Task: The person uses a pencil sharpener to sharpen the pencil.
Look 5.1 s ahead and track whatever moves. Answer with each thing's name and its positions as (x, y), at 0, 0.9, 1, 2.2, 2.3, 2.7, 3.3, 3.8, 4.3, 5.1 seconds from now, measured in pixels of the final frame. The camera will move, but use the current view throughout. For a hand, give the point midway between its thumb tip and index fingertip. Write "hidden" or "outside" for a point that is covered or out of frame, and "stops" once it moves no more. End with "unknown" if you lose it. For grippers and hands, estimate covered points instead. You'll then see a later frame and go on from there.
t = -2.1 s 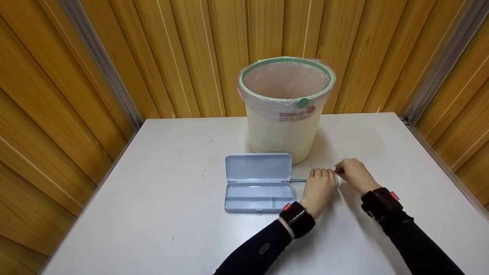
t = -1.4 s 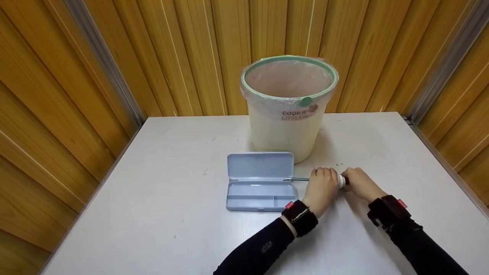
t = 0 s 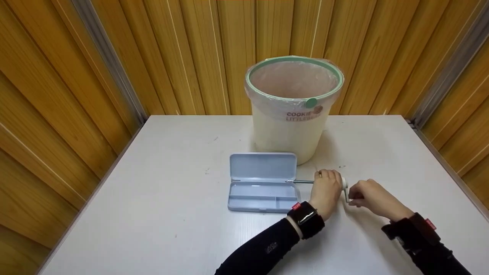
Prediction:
right hand: (352, 206) (356, 184) (356, 182) (346, 175) (345, 178) (348, 185) (347, 203) (354, 206) (356, 198) (352, 175)

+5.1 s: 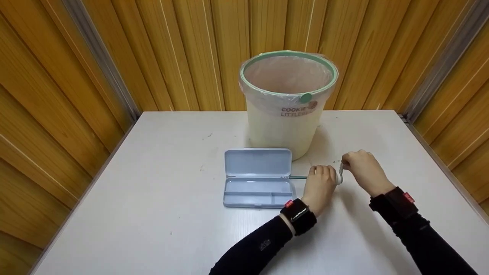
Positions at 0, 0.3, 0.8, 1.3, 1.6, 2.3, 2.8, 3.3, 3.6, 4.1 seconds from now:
right hand: (346, 169) (343, 167) (338, 173) (342, 189) (342, 197) (349, 200) (351, 188) (348, 174) (345, 167) (340, 172)

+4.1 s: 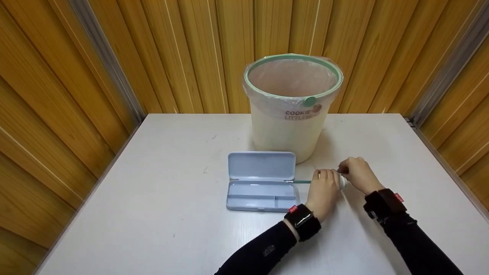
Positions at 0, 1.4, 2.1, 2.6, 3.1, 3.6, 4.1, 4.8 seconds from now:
right hand: (345, 176) (347, 203) (355, 197) (355, 185) (354, 180) (348, 170) (346, 177) (348, 203)

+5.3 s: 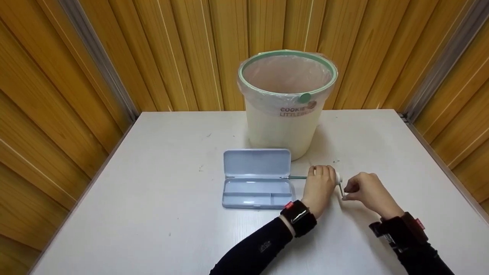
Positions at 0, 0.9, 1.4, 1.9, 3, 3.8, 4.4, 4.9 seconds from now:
right hand: (347, 199) (349, 178) (347, 173) (342, 167) (341, 195) (350, 198) (350, 191) (350, 184)

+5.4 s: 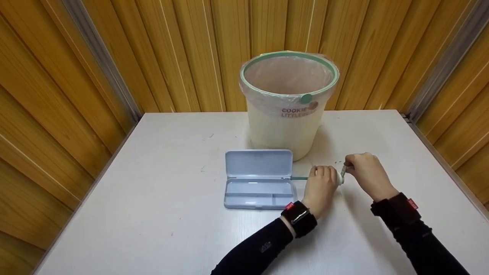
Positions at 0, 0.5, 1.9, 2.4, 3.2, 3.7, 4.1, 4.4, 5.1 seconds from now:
teal pencil: (301, 178) (301, 178) (301, 178) (301, 178) (302, 179) (300, 179) (298, 179) (297, 179) (283, 175)
left hand: (334, 175) (334, 175) (334, 176) (329, 175) (315, 181) (312, 181) (310, 182) (307, 182) (284, 176)
right hand: (349, 172) (345, 166) (342, 191) (338, 184) (323, 181) stops

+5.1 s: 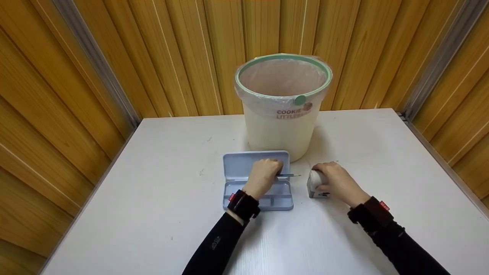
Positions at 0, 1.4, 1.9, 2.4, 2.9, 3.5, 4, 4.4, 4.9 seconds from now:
teal pencil: (280, 176) (254, 173) (251, 182) (251, 190) (235, 189) stops
light blue pencil case: (258, 181) (258, 181) (258, 181) (258, 181) (257, 181) (246, 180) (240, 180) stops
left hand: (281, 177) (258, 178) (257, 185) (256, 188) (234, 202) (223, 200) (216, 194) (251, 181) (282, 185)
right hand: (319, 182) (319, 182) (315, 182) (289, 192) (286, 197) (275, 200) (270, 197) (294, 183) (322, 182)

